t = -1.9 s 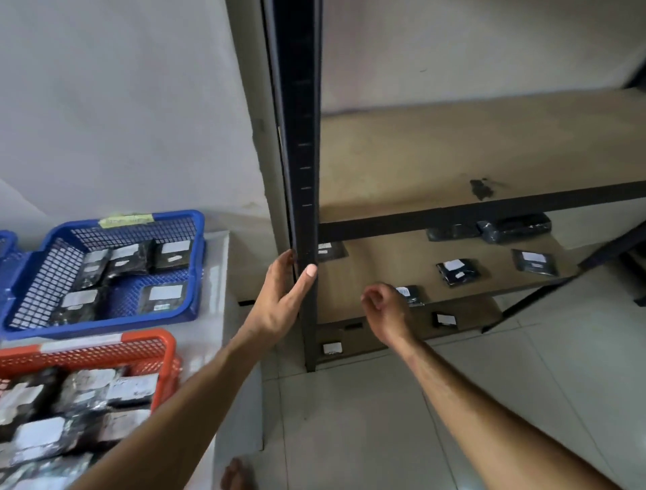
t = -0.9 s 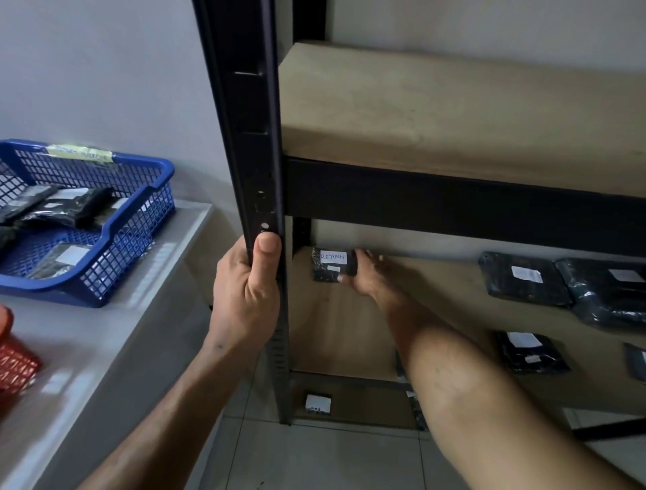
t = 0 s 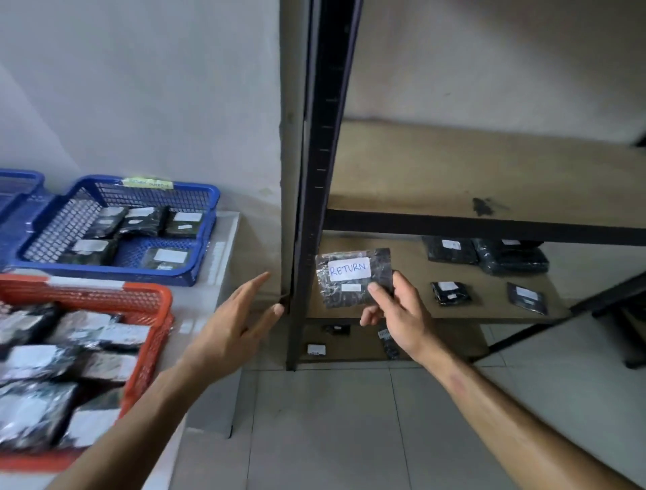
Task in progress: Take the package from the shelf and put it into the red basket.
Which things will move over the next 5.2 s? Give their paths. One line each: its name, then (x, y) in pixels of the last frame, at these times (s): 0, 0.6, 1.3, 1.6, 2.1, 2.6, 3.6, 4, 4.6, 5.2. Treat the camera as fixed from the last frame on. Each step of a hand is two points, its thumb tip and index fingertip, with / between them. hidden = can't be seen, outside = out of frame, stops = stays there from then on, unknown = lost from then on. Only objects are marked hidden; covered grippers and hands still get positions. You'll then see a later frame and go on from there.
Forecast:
black wrapped package with RETURN label: (353, 277) outside outside outside outside outside stops
left hand: (281, 306)/(268, 271) outside outside outside outside outside (334, 349)/(336, 307) (404, 335)/(392, 302) (369, 327)/(356, 305) (369, 335)/(357, 305)
right hand: (370, 287)/(375, 293) outside outside outside outside outside (379, 349)/(385, 347) (445, 329)/(445, 325) (399, 308)/(408, 289) (403, 304)/(404, 298)

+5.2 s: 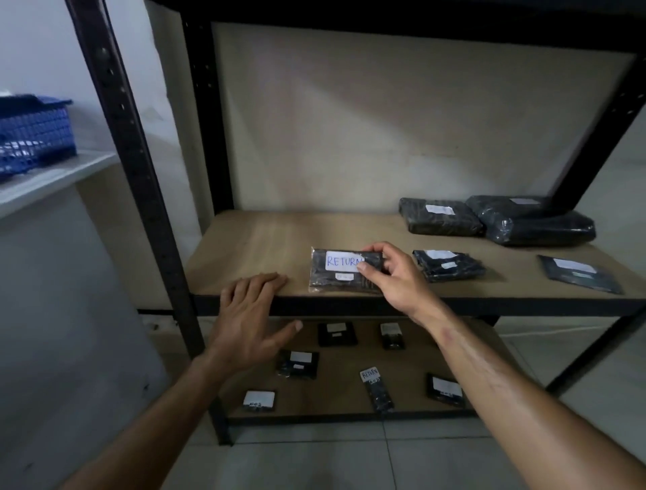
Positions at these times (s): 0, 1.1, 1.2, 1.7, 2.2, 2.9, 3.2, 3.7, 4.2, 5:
black wrapped package with RETURN label: (346, 271) hidden hidden hidden outside outside outside outside stops

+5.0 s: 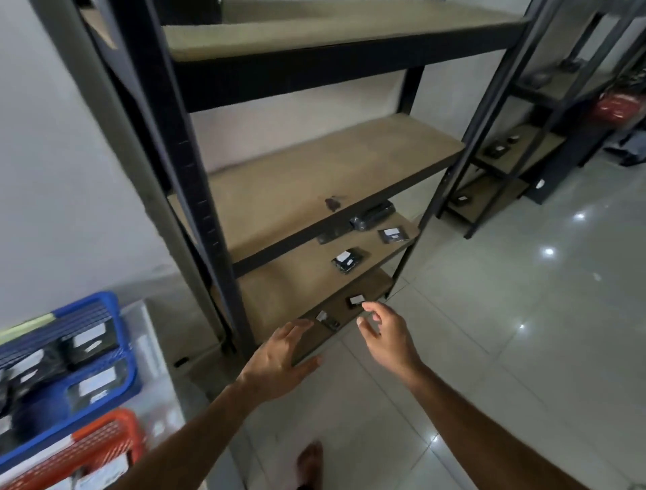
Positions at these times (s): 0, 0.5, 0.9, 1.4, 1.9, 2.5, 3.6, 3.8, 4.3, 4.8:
glossy black package with white label: (347, 260) (347, 260) (347, 260) (350, 261) (359, 264) (380, 240) outside outside outside outside
left hand: (322, 356)/(311, 318) (376, 287)/(359, 267) (386, 280)/(365, 271) (349, 288)/(331, 281) (356, 296)/(339, 285) (360, 299)/(332, 292) outside outside outside outside
right hand: (360, 320)/(364, 305) (398, 259)/(396, 253) (396, 253)/(392, 248) (353, 260)/(354, 244) (362, 263)/(361, 254) (379, 233)/(376, 231) outside outside outside outside

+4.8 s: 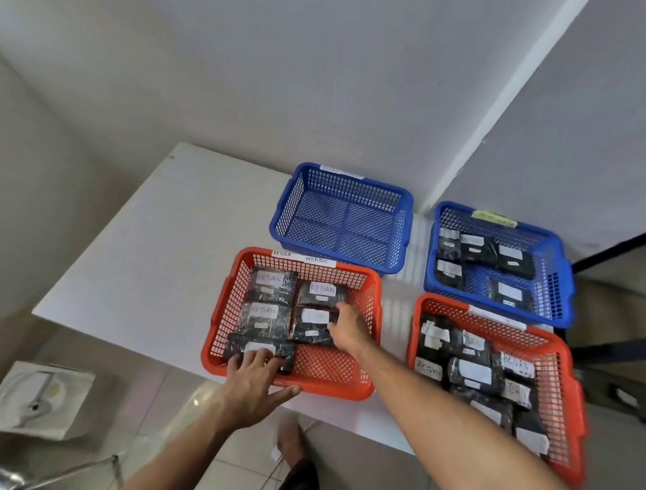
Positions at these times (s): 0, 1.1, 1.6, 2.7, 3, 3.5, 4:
left hand: (299, 384)/(285, 364) (529, 406)/(508, 351) outside outside outside outside outside
right hand: (331, 325)/(331, 310) (566, 380)/(570, 353) outside outside outside outside outside

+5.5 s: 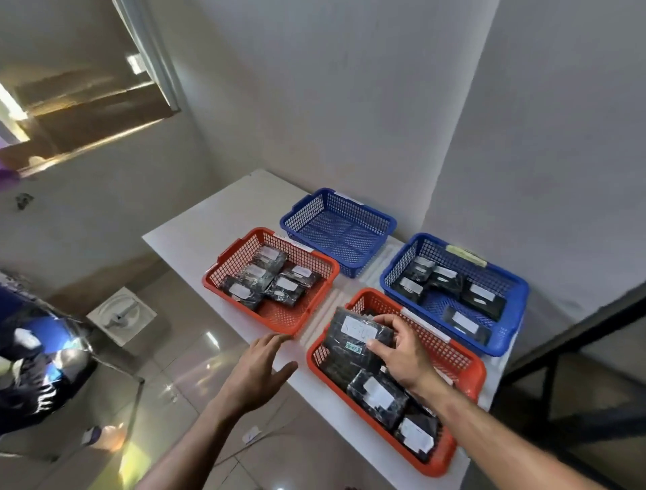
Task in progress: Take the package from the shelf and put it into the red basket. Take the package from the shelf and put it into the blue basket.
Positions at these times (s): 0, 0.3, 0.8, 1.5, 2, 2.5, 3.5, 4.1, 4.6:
flat dark package with label and green sticker: (358, 338) (297, 305) (272, 306) (272, 316) (271, 313) (269, 303) hidden hidden hidden
left hand: (296, 362)/(290, 333) (249, 326)/(251, 308) (237, 306)/(244, 305) (230, 303)/(234, 305) (231, 305)/(238, 305) (247, 297)/(251, 295) (545, 487)/(541, 455) outside/(620, 480) outside
right hand: (371, 344)/(373, 326) (305, 307)/(310, 292) (284, 306)/(284, 290) (276, 314)/(289, 305) (272, 311)/(285, 305) (279, 300)/(288, 294) outside outside outside

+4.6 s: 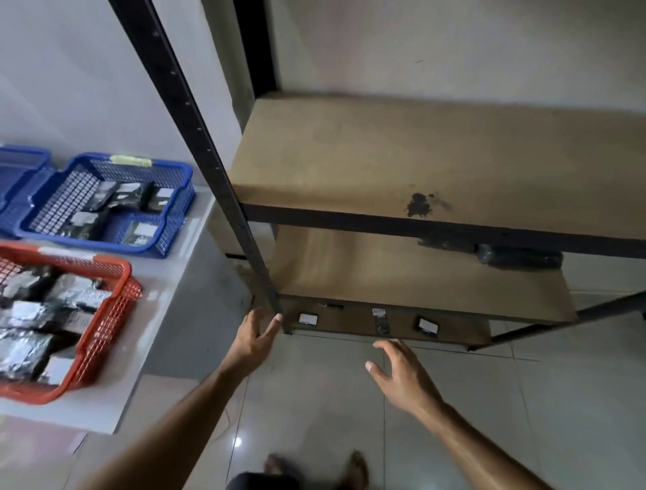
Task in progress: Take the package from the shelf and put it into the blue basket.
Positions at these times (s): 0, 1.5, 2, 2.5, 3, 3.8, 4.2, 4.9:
small dark package with large white label: (308, 319) (308, 321) (312, 333) (261, 307) outside outside outside outside
left hand: (283, 314)/(268, 312) (276, 301)/(276, 291) (284, 321)/(279, 312) (216, 325)/(214, 295) outside outside outside outside
right hand: (369, 363)/(375, 347) (310, 324)/(311, 315) (317, 337)/(318, 327) (278, 306)/(277, 294) outside outside outside outside

